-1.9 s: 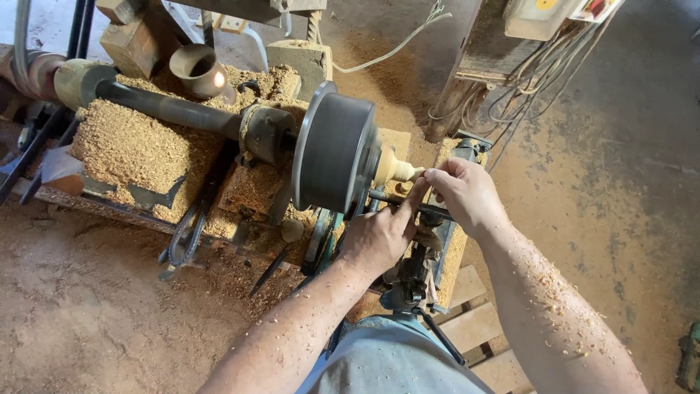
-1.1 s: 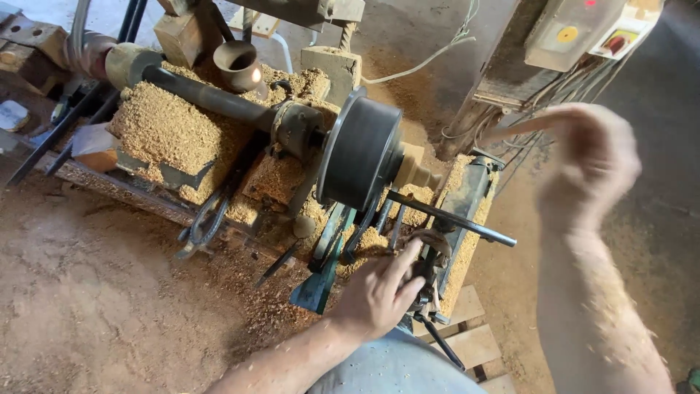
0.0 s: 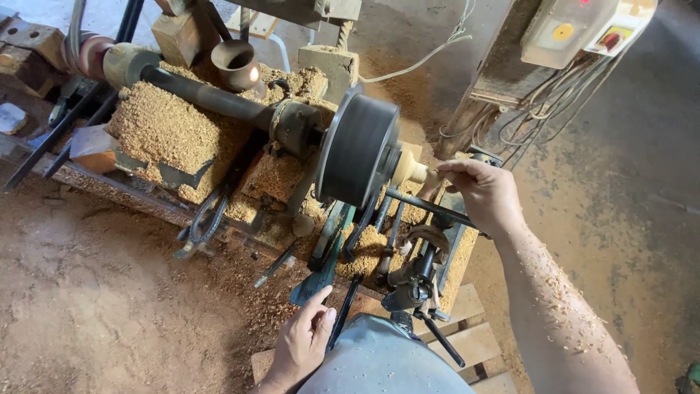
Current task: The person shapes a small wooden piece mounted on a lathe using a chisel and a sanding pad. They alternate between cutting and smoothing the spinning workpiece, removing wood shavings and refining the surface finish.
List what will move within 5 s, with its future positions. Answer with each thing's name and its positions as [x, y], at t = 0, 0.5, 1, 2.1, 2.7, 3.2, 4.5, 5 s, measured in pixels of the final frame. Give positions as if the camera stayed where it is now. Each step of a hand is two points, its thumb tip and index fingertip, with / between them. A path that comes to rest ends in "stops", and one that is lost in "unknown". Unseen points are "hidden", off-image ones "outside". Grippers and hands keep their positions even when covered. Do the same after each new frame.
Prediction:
sandpaper strip: [435, 175] [475, 190] [510, 248] [487, 208] [442, 160] [443, 158] [513, 158] [504, 187]
left hand: [331, 314]/[328, 287] [351, 314]/[354, 289] [508, 282]/[495, 244] [493, 214]/[480, 230] [456, 167]/[440, 184] [451, 172]/[450, 184] [511, 187]/[488, 167] [492, 223]/[483, 188]
right hand: [451, 176]/[438, 168] [514, 176]/[500, 169] [530, 238]/[526, 235] [494, 208]/[489, 196] [446, 158]/[444, 154] [445, 154]/[446, 150] [530, 170]/[520, 140] [525, 172]/[507, 172]

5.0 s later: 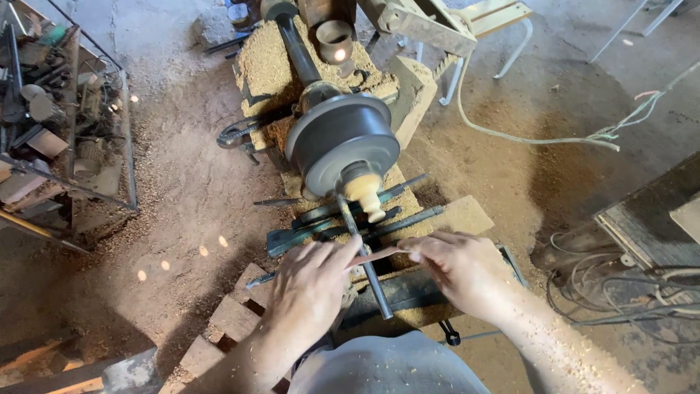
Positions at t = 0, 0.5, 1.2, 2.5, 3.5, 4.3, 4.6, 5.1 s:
sandpaper strip: [382, 254] [370, 273] [365, 237] [365, 206] stops
left hand: [346, 270]/[357, 235] [349, 269]/[355, 279] [351, 251]/[360, 234] [344, 220]/[355, 205] [346, 225]/[356, 216] stops
right hand: [413, 259]/[402, 247] [392, 294]/[383, 265] [377, 241]/[375, 235] [376, 204]/[376, 202] [380, 202]/[376, 200] [377, 205]/[375, 200] [383, 204]/[375, 201] [375, 203]/[372, 201]

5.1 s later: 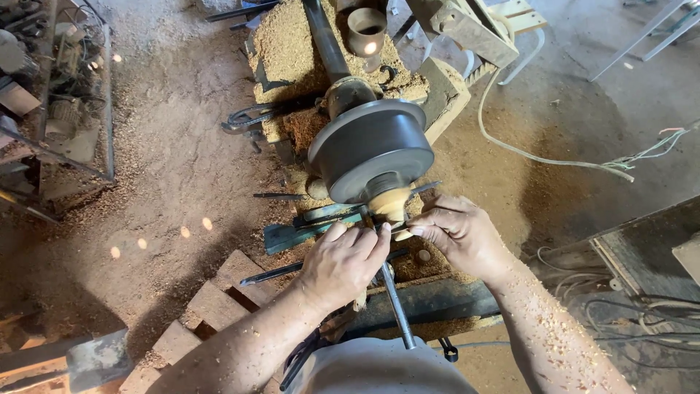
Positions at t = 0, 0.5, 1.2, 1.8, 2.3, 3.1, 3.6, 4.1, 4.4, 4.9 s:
sandpaper strip: [398, 229] [400, 229] [398, 242] [403, 238] [403, 227] [400, 226] [406, 224] [401, 227] [404, 254] [400, 227]
left hand: [374, 245]/[388, 234] [372, 244]/[388, 234] [358, 260]/[366, 237] [382, 246]/[396, 233] [376, 238]/[392, 228] [373, 234]/[390, 229] [377, 231]/[393, 226] [371, 233]/[392, 229] [383, 261]/[388, 247] [385, 229]/[384, 243]
right hand: [412, 227]/[409, 225] [413, 230]/[411, 229] [427, 254]/[420, 242] [423, 242]/[421, 240] [415, 226]/[417, 227] [413, 228]/[416, 231] [421, 224]/[423, 231] [413, 225]/[418, 231] [420, 262]/[418, 252] [418, 215]/[422, 231]

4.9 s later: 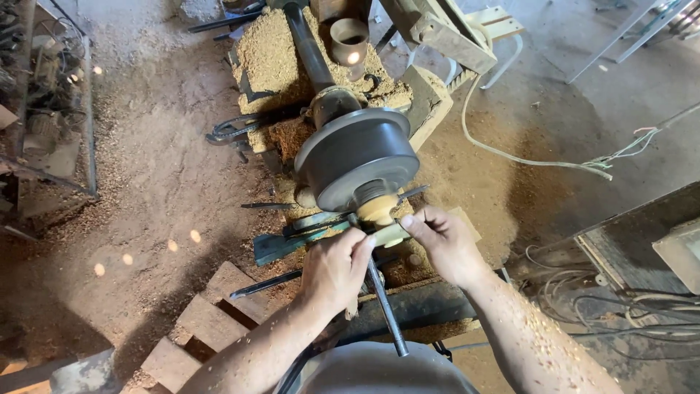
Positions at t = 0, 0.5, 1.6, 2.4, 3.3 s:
left hand: [372, 237]/[371, 251] [368, 229]/[367, 247] [363, 233]/[362, 252] [385, 251]/[366, 258] [384, 247]/[368, 260]
right hand: [404, 222]/[408, 238] [397, 218]/[408, 238] [393, 219]/[404, 242] [401, 242]/[411, 249] [399, 245]/[415, 252]

